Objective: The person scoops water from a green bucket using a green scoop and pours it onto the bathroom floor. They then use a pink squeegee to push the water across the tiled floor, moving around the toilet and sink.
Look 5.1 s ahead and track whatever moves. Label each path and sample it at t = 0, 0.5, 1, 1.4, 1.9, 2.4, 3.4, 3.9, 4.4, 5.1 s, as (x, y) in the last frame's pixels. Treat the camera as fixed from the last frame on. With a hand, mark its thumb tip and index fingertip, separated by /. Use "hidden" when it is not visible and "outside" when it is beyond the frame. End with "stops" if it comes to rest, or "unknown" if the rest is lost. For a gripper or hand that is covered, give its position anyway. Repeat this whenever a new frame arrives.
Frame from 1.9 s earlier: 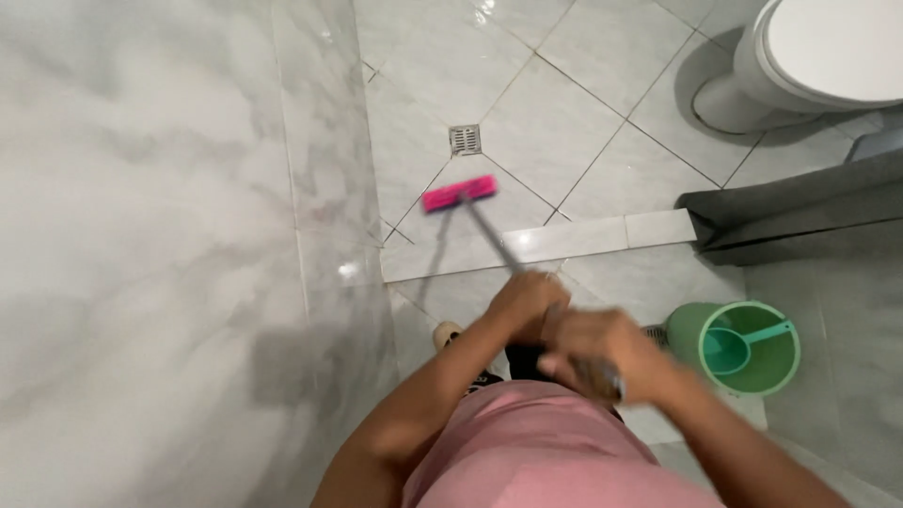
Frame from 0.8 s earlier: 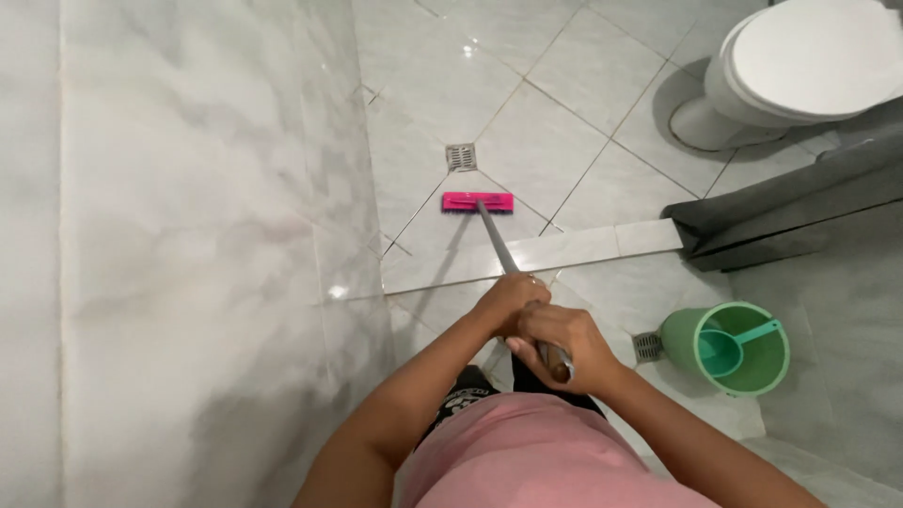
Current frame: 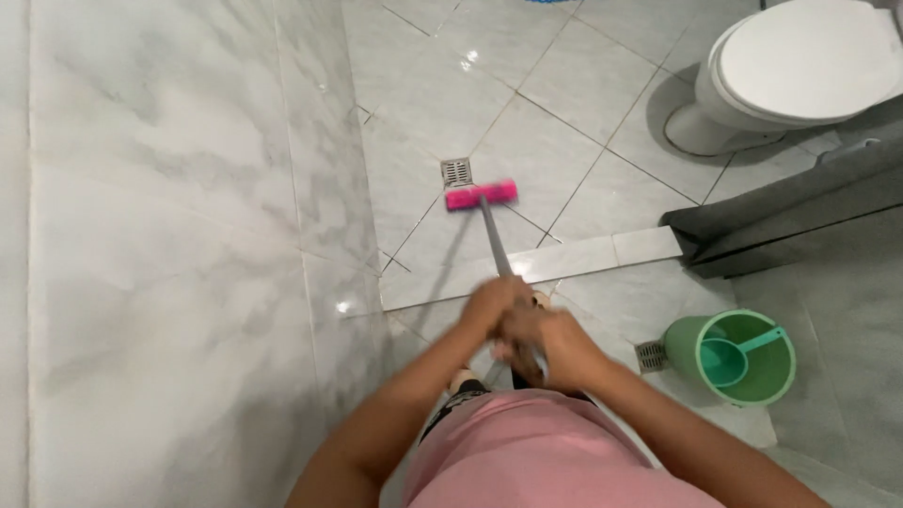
pink floor brush with long gray handle: (483, 198) (459, 216) (450, 214) (460, 228) (424, 244) (403, 247) (473, 227) (538, 175) (631, 128) (556, 106)
left hand: (519, 296)/(531, 304) (546, 314)/(541, 319) (525, 302)/(520, 307) (526, 337)/(523, 343) (514, 332)/(511, 336) (503, 344)/(500, 343) (515, 318)/(513, 321) (586, 263)/(587, 267) (666, 231)/(666, 235) (610, 186)/(601, 196)
right hand: (498, 354)/(511, 350) (526, 359)/(544, 368) (526, 371)/(535, 366) (531, 409)/(523, 396) (496, 408)/(515, 406) (487, 418)/(508, 415) (509, 387)/(524, 380) (611, 311)/(616, 301) (710, 258)/(732, 252) (644, 191)/(654, 195)

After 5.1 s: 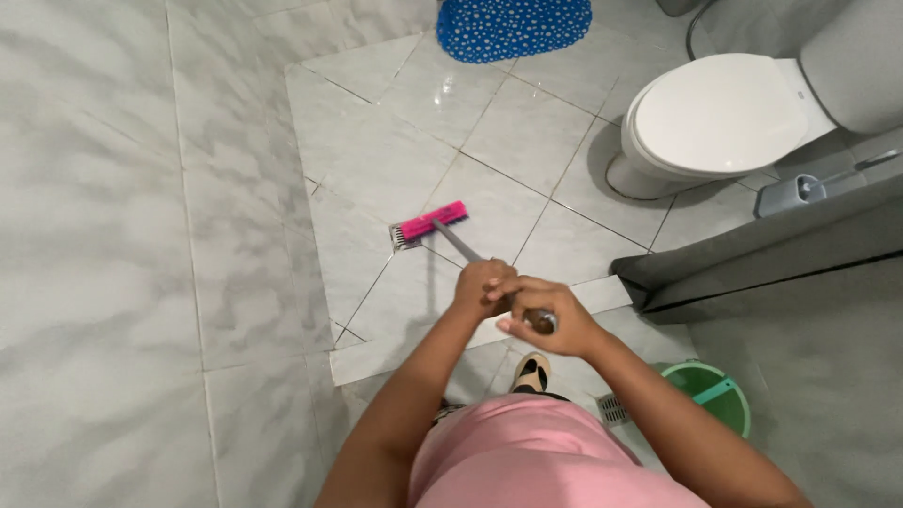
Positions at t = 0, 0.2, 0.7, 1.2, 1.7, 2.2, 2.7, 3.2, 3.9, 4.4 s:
pink floor brush with long gray handle: (435, 222) (396, 259) (375, 285) (370, 257) (356, 238) (343, 247) (354, 261) (403, 267) (585, 209) (606, 174)
left hand: (512, 280)/(506, 289) (492, 329)/(488, 331) (463, 368)/(453, 365) (436, 357)/(435, 357) (440, 338)/(446, 336) (436, 322)/(430, 336) (445, 350)/(442, 351) (481, 373)/(478, 368) (644, 295)/(638, 303) (644, 289)/(643, 292)
right hand: (498, 328)/(513, 328) (477, 389)/(483, 389) (414, 424)/(449, 433) (369, 415)/(400, 422) (376, 384)/(406, 391) (367, 368)/(396, 389) (372, 397)/(404, 417) (431, 409)/(465, 429) (674, 317)/(691, 346) (685, 320)/(713, 331)

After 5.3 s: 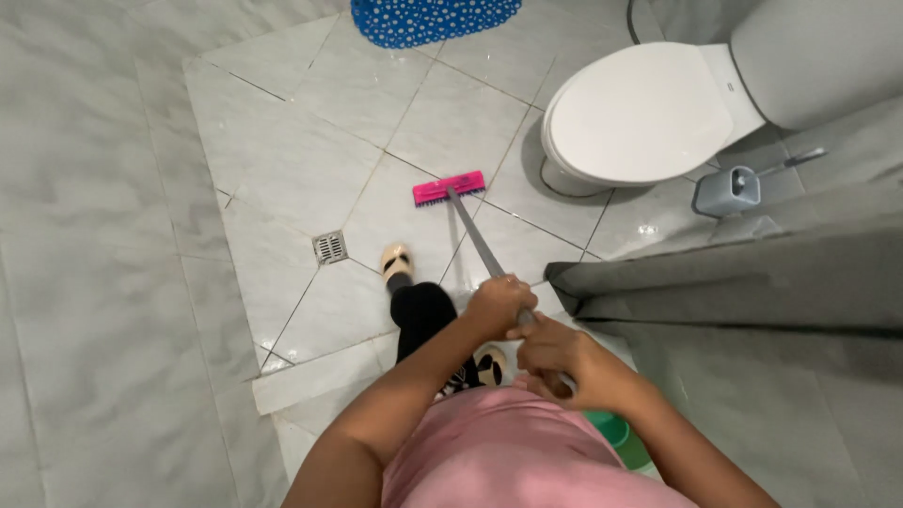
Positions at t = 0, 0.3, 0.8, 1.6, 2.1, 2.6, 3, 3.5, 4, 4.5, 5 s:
pink floor brush with long gray handle: (450, 189) (395, 94) (311, 22) (263, 76) (278, 186) (281, 260) (244, 298) (245, 281) (218, 226) (155, 85) outside
left hand: (529, 307)/(524, 312) (510, 209)/(503, 210) (450, 140)/(452, 134) (435, 82)/(425, 79) (432, 124)/(429, 125) (430, 198)/(422, 195) (389, 237)/(379, 239) (393, 232)/(369, 225) (370, 207)/(346, 198) (314, 84)/(301, 84) outside
right hand: (518, 382)/(541, 379) (467, 199)/(487, 214) (408, 104)/(422, 109) outside/(433, 3) (445, 63)/(446, 65) (448, 167)/(446, 170) (411, 231)/(419, 216) (408, 224)/(410, 219) (378, 183)/(382, 178) (292, 9)/(303, 8) outside

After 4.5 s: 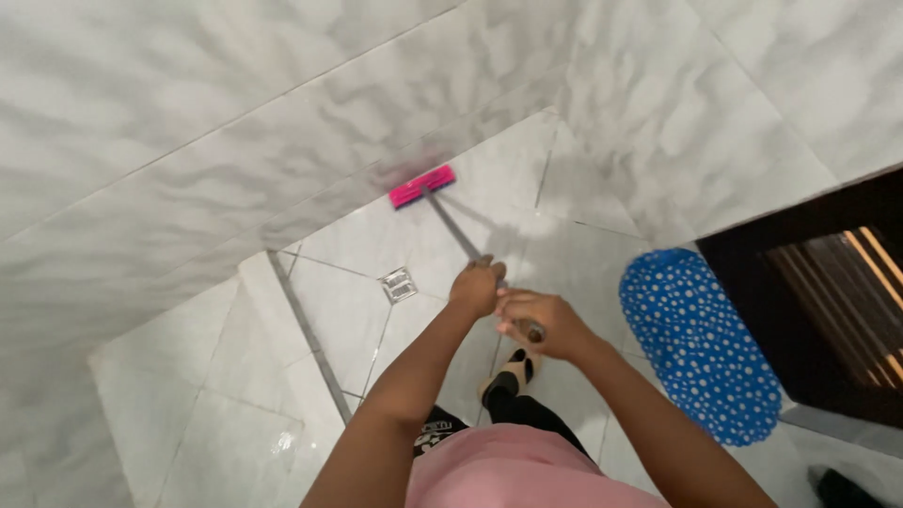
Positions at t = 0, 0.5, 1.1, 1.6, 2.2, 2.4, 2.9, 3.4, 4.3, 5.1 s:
pink floor brush with long gray handle: (423, 188) (579, 179) (572, 96) (558, 80) (559, 92) (557, 131) (573, 162) (564, 182) (560, 185) (544, 153)
left hand: (499, 295)/(498, 280) (607, 326)/(604, 317) (560, 238)/(571, 230) (560, 230)/(568, 223) (569, 224)/(574, 219) (575, 283)/(582, 274) (576, 304)/(583, 299) (564, 331)/(573, 322) (577, 309)/(581, 311) (544, 282)/(556, 278)
right hand: (497, 326)/(509, 329) (598, 365)/(605, 362) (552, 244)/(567, 249) (554, 230)/(565, 232) (569, 235)/(580, 239) (573, 308)/(591, 313) (583, 340)/(598, 339) (577, 388)/(595, 379) (593, 346)/(609, 351) (564, 300)/(568, 298)

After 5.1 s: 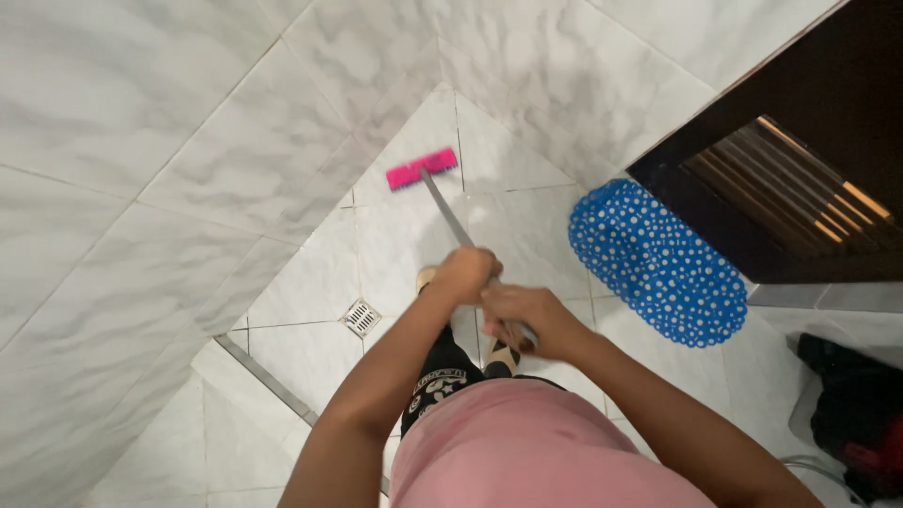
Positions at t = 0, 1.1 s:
pink floor brush with long gray handle: (423, 169) (408, 219)
left hand: (480, 286)/(490, 277) (508, 344)/(503, 337)
right hand: (486, 329)/(490, 323) (514, 407)/(505, 401)

